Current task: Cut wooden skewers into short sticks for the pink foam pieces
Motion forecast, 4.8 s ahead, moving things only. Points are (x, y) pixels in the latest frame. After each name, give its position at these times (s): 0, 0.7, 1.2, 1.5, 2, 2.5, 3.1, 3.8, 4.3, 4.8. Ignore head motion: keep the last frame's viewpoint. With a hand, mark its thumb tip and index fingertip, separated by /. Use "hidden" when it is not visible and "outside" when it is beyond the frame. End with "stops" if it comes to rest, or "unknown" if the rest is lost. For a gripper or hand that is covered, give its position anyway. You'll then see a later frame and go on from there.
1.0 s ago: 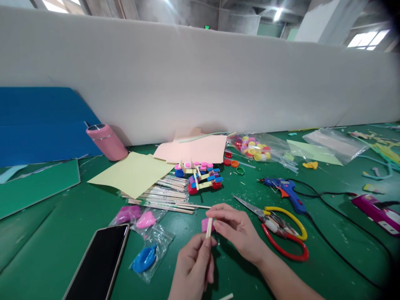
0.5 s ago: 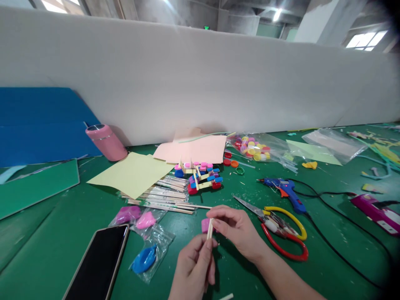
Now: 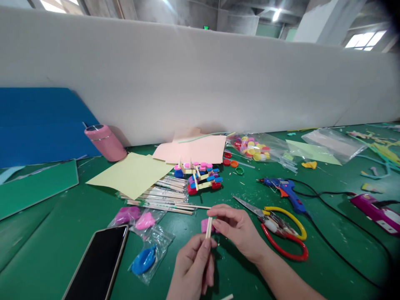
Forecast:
long wooden skewer: (206, 242) (207, 242) (204, 265) (204, 265) (203, 268) (205, 274) (206, 277) (206, 275) (205, 275) (196, 270)
short wooden stick: (210, 227) (211, 228) (210, 229) (210, 227) (209, 228) (213, 230) (216, 232) (216, 232) (216, 230) (222, 244)
left hand: (211, 238)/(217, 248) (213, 239)/(217, 246) (211, 236)/(218, 246) (210, 236)/(217, 247) (209, 234)/(217, 246) (213, 235)/(221, 247) (213, 236)/(222, 246) (214, 238)/(222, 246) (214, 236)/(222, 246) (202, 227)/(207, 237)
right hand: (214, 223)/(208, 217) (211, 223)/(208, 226) (212, 222)/(210, 229) (211, 223)/(207, 218) (214, 222)/(206, 218) (210, 223)/(210, 222) (212, 219)/(213, 218) (213, 218)/(214, 218) (215, 215)/(214, 212) (219, 257)/(218, 260)

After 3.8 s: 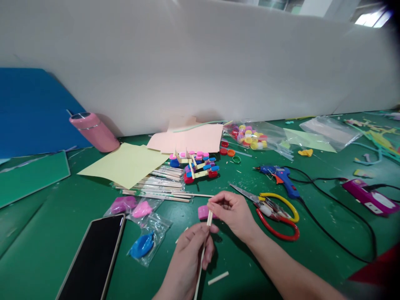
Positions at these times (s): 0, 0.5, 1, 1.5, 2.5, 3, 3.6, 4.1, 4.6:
long wooden skewer: (202, 257) (200, 257) (192, 254) (191, 252) (201, 205) (209, 206) (210, 211) (216, 220) (217, 226)
short wooden stick: (211, 217) (210, 216) (216, 229) (222, 244) stops
scissors with red and yellow handles: (264, 207) (264, 207) (264, 207) (263, 207) (248, 222) (242, 228) (243, 231) (246, 243) (248, 245)
left hand: (209, 223)/(218, 231) (210, 222)/(217, 230) (197, 213)/(202, 223) (193, 211)/(200, 217) (206, 205)/(211, 208) (208, 214)/(215, 218) (208, 216)/(215, 224) (208, 230)/(216, 244) (214, 232)/(223, 238)
right hand: (208, 205)/(209, 205) (210, 202)/(210, 199) (214, 241)/(213, 243) (274, 215)/(265, 198) (253, 247)/(246, 206) (246, 252)/(241, 207) (238, 251)/(235, 213) (240, 255)/(233, 224) (240, 257)/(232, 222)

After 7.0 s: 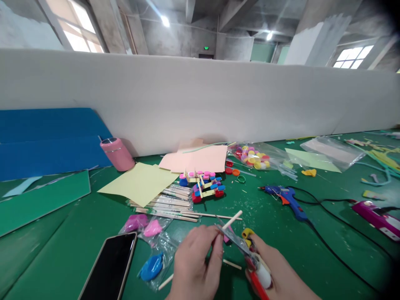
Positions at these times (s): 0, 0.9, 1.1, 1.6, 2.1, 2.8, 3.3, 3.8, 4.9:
long wooden skewer: (223, 228) (223, 228) (223, 230) (223, 231) (224, 235) (221, 227) (221, 226) (222, 227) (224, 236)
left hand: (218, 238)/(225, 243) (218, 234)/(223, 243) (221, 236)/(226, 253) (221, 236)/(225, 251) (222, 239)/(224, 257) (220, 232)/(222, 246) (220, 233)/(226, 244) (219, 233)/(224, 247) (224, 239)/(227, 255)
right hand: (246, 273)/(244, 256) (246, 272)/(245, 260) (245, 270)/(244, 257) (244, 274)/(242, 255) (245, 277)/(242, 257) (243, 269)/(243, 256) (244, 267)/(242, 253) (244, 269)/(239, 246) (246, 272)/(246, 260)

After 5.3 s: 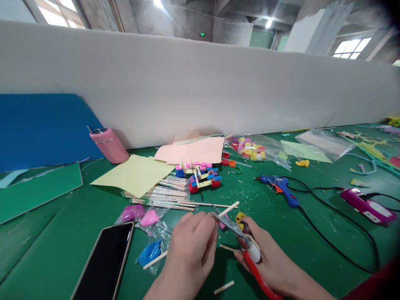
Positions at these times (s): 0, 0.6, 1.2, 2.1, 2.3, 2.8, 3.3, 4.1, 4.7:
long wooden skewer: (217, 217) (221, 226) (192, 221) (203, 209) (203, 209) (164, 245) (166, 242) (165, 241) (216, 228)
scissors with red and yellow handles: (246, 240) (250, 247) (263, 204) stops
left hand: (212, 226)/(216, 243) (223, 229)/(225, 244) (199, 204)/(204, 212) (205, 213)/(207, 215) (205, 214)/(206, 219) (211, 227)/(214, 238) (206, 228)/(212, 233) (207, 230)/(213, 236) (219, 227)/(225, 237)
right hand: (240, 252)/(238, 237) (240, 252)/(242, 245) (259, 213)/(262, 198) (281, 191)/(237, 182) (280, 191)/(235, 183) (227, 225)/(217, 218) (221, 225)/(227, 232) (220, 227)/(227, 236) (235, 206)/(228, 214)

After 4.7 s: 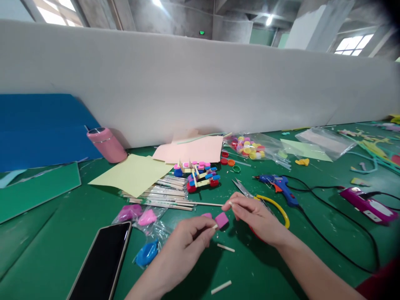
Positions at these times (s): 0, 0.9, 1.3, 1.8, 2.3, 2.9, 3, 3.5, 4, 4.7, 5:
long wooden skewer: (212, 228) (155, 279) stops
scissors with red and yellow handles: (261, 203) (261, 203) (261, 203) (257, 204) (244, 217) (229, 235) (229, 235) (229, 236) (230, 239) stops
short wooden stick: (231, 203) (211, 244) (208, 240) (202, 223) (195, 224) (191, 226) (191, 227) (195, 228) (197, 229) (198, 233) (198, 232)
left hand: (216, 227)/(222, 237) (207, 244)/(216, 246) (210, 243)/(215, 247) (205, 226)/(210, 232) (196, 226)/(201, 226) (191, 228)/(196, 229) (192, 229)/(198, 228) (195, 231)/(200, 233) (196, 232)/(203, 236) (200, 234)/(204, 246) (199, 232)/(204, 244)
right hand: (233, 205)/(225, 214) (216, 245)/(207, 245) (238, 215)/(231, 211) (268, 220)/(265, 203) (239, 226)/(238, 203) (232, 255)/(226, 219) (232, 256)/(226, 219) (233, 261)/(225, 223) (230, 255)/(225, 229) (233, 255)/(233, 242) (233, 256)/(232, 240)

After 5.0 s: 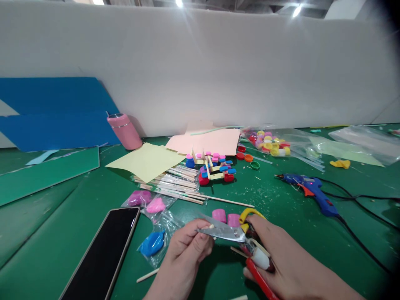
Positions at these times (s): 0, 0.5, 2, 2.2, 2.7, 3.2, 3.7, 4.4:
left hand: (211, 227)/(215, 242) (210, 228)/(216, 241) (207, 225)/(212, 231) (210, 227)/(213, 233) (207, 228)/(213, 234) (209, 226)/(214, 234) (209, 228)/(214, 234) (210, 229)/(216, 241)
right hand: (250, 263)/(249, 244) (249, 265)/(246, 241) (245, 260)/(251, 240) (244, 262)/(250, 241) (244, 267)/(250, 247) (244, 270)/(251, 250) (246, 271)/(251, 249) (246, 273)/(251, 250)

